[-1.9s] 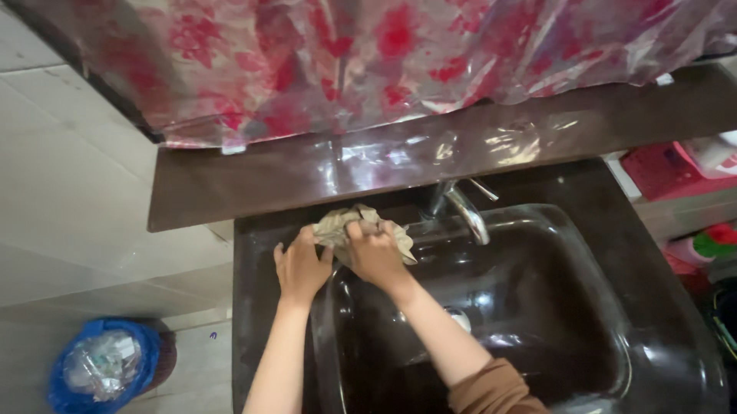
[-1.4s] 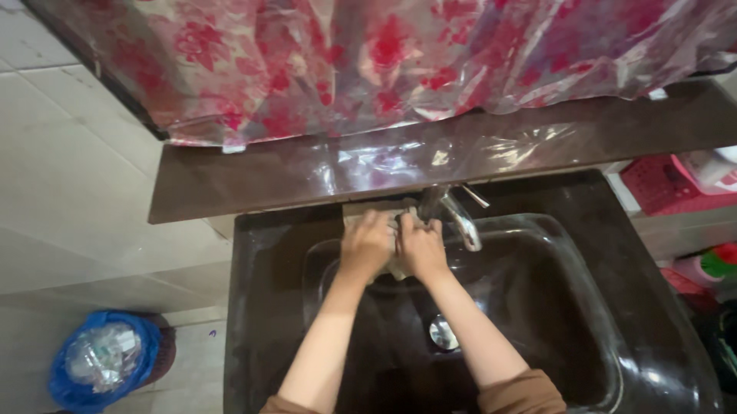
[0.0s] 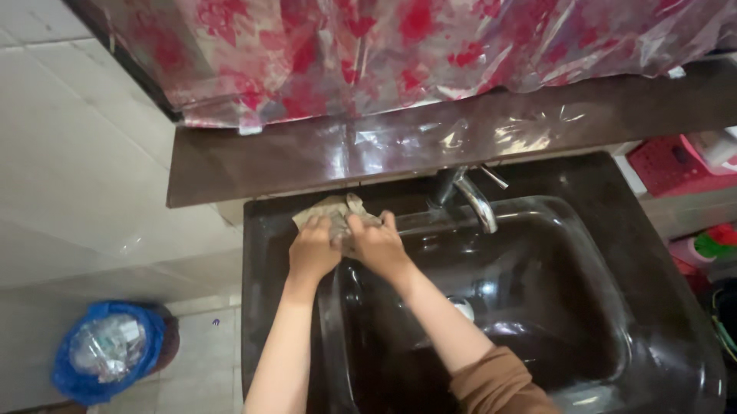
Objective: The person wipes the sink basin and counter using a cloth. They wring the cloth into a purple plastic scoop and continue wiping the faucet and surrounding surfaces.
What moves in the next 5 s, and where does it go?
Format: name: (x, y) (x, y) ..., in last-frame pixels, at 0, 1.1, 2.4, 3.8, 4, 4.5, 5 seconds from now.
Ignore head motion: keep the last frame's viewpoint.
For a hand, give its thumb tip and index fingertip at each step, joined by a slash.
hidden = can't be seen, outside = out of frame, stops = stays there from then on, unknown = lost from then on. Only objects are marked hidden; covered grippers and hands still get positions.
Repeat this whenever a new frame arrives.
beige cleaning cloth: (340, 222) (395, 217) (406, 220) (413, 244) (404, 231) (404, 224) (400, 224)
left hand: (336, 240)/(329, 220) (406, 214)/(406, 191) (412, 218)/(404, 199) (379, 263)/(379, 255) (399, 248)/(400, 224) (399, 233)/(403, 203) (406, 217)/(403, 192)
right hand: (343, 245)/(349, 221) (398, 236)/(410, 211) (421, 247)/(430, 217) (433, 286)/(429, 273) (416, 273)/(418, 238) (415, 255)/(416, 219) (413, 254)/(416, 219)

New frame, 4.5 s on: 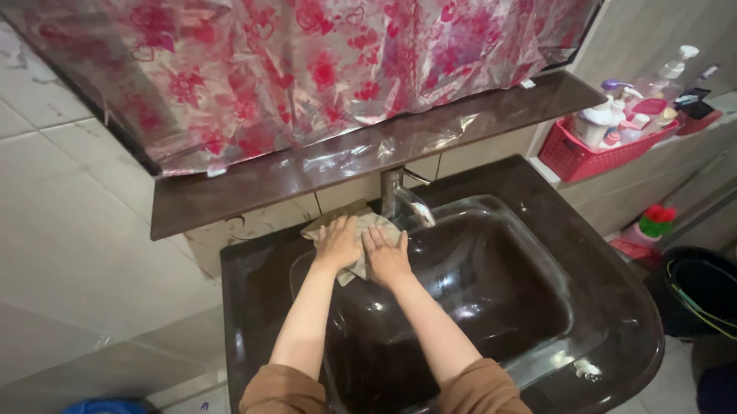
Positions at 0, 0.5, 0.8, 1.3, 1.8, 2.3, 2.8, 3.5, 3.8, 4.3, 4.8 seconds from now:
beige cleaning cloth: (357, 236) (354, 237) (352, 240) (351, 240) (339, 241) (309, 241) (292, 253) (268, 259) (267, 260) (266, 256) (265, 262)
left hand: (355, 245)/(354, 219) (359, 231)/(354, 212) (357, 232)/(352, 210) (356, 234)/(350, 213) (339, 239)/(330, 218) (304, 246)/(295, 224) (287, 256)/(276, 236) (263, 266)/(251, 244) (264, 264)/(250, 246) (264, 258)/(252, 244) (266, 270)/(244, 258)
right hand: (371, 260)/(366, 230) (369, 259)/(366, 229) (368, 261)/(366, 226) (368, 260)/(366, 234) (346, 267)/(347, 235) (317, 272)/(315, 243) (304, 278)/(298, 252) (279, 288)/(270, 259) (271, 279)/(278, 255) (274, 264)/(269, 243) (279, 281)/(272, 257)

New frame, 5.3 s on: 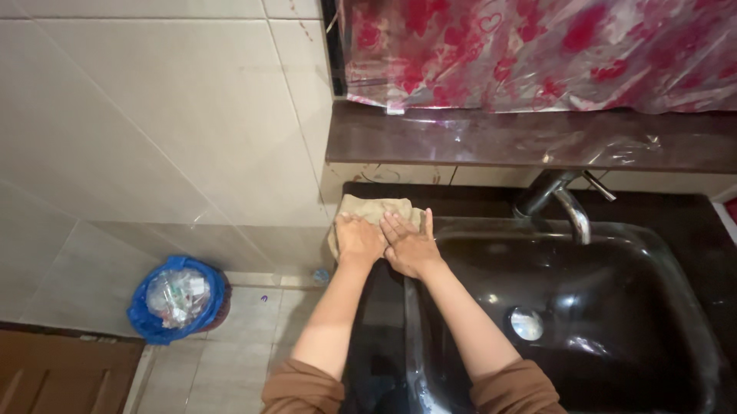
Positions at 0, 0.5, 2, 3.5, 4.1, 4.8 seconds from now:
beige cleaning cloth: (375, 221) (375, 216) (373, 244) (383, 218) (381, 260) (380, 257)
left hand: (379, 232)/(366, 228) (369, 220)/(349, 200) (368, 249)/(349, 228) (379, 220)/(362, 198) (375, 268)/(356, 244) (376, 260)/(357, 237)
right hand: (390, 248)/(385, 220) (381, 229)/(389, 206) (378, 268)/(387, 236) (383, 232)/(399, 206) (385, 289)/(391, 256) (382, 282)/(386, 252)

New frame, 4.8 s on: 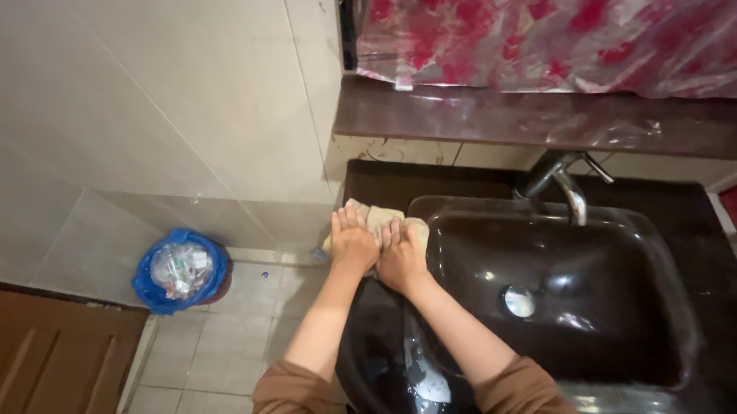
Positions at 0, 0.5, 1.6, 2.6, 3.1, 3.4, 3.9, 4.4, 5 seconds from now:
beige cleaning cloth: (378, 230) (384, 207) (382, 230) (377, 257) (378, 231) (377, 249) (373, 274) (374, 281) (377, 258)
left hand: (374, 234)/(356, 210) (385, 203)/(373, 189) (380, 232)/(355, 211) (375, 256)/(362, 239) (379, 227)/(357, 205) (375, 247)/(355, 223) (368, 276)/(349, 250) (368, 278)/(350, 252) (376, 249)/(357, 226)
right hand: (379, 254)/(384, 226) (398, 201)/(406, 190) (392, 242)/(392, 235) (389, 262)/(392, 249) (387, 234)/(394, 218) (384, 256)/(392, 244) (379, 287)/(387, 272) (383, 291)/(388, 273) (377, 255)/(392, 238)

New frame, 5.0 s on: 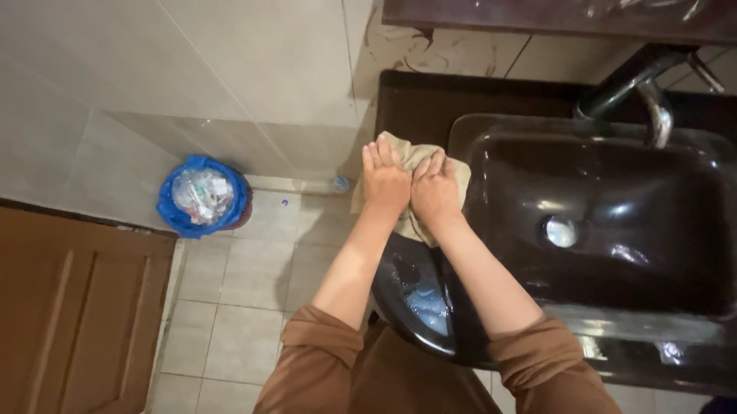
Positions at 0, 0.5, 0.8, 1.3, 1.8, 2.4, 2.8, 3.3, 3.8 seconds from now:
beige cleaning cloth: (411, 181) (413, 197) (410, 219) (410, 217) (412, 184) (413, 204) (415, 230) (415, 243) (411, 217)
left hand: (410, 171)/(390, 144) (410, 196)/(388, 168) (404, 223)/(381, 194) (405, 214)/(379, 188) (409, 178)/(385, 152) (409, 208)/(380, 177) (406, 239)/(377, 208) (407, 248)/(375, 221) (405, 216)/(371, 192)
right hand: (413, 177)/(429, 159) (415, 199)/(435, 180) (413, 229)/(430, 206) (410, 223)/(423, 205) (415, 181)/(432, 163) (418, 209)/(435, 185) (415, 235)/(433, 212) (411, 251)/(429, 227) (409, 215)/(427, 192)

